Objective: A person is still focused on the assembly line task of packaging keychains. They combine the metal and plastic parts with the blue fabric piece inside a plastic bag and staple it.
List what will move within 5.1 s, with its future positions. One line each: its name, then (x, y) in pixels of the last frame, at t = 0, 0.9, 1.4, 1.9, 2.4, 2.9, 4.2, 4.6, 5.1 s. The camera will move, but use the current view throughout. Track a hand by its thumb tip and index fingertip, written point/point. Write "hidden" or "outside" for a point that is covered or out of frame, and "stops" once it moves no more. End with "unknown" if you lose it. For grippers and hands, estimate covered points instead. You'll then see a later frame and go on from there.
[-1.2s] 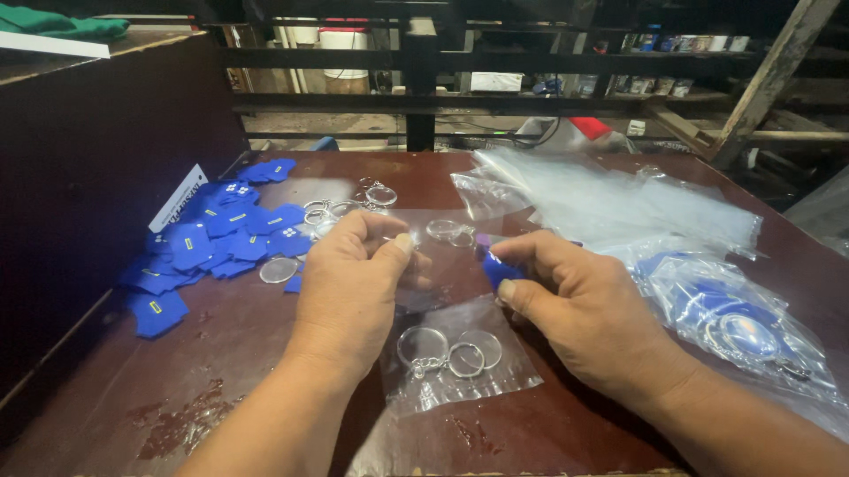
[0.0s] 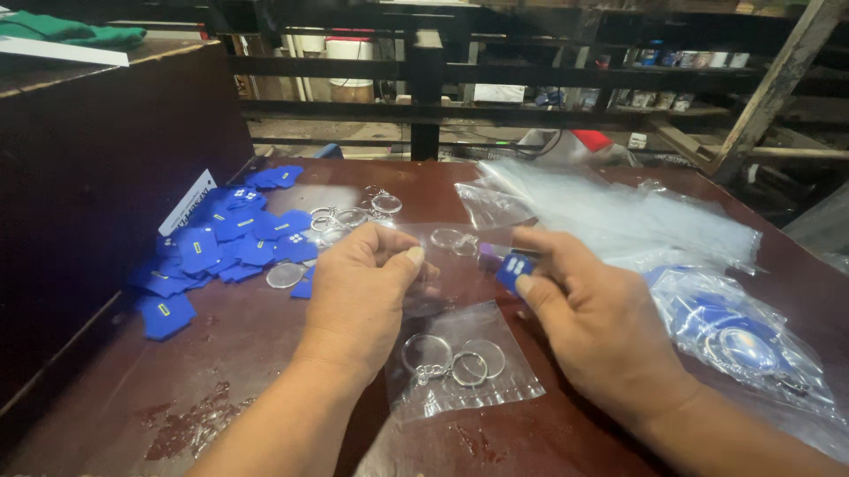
blue fabric piece: (515, 272) (525, 266) (530, 262) (526, 171) (470, 211) (473, 204) (479, 210) stops
right hand: (527, 284)/(515, 238) (529, 271)/(523, 278) (529, 269)/(518, 267) (524, 175)/(514, 185) (467, 219)/(466, 232) (469, 211)/(468, 222) (477, 216)/(479, 238) (474, 220)/(468, 238) (480, 218)/(478, 230)

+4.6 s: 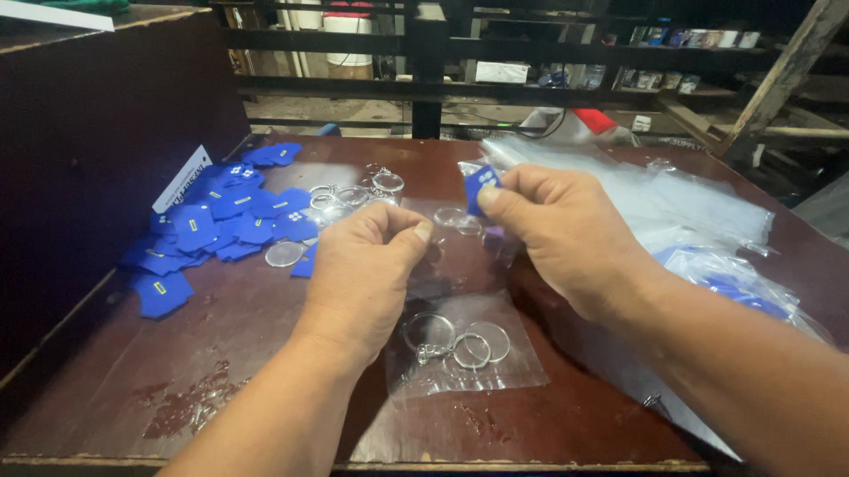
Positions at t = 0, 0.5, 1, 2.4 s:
blue fabric piece: (482, 188) (483, 188) (477, 195) (479, 217)
left hand: (426, 228)/(430, 242) (427, 227)/(428, 239) (425, 228)/(430, 229) (424, 212)/(420, 213)

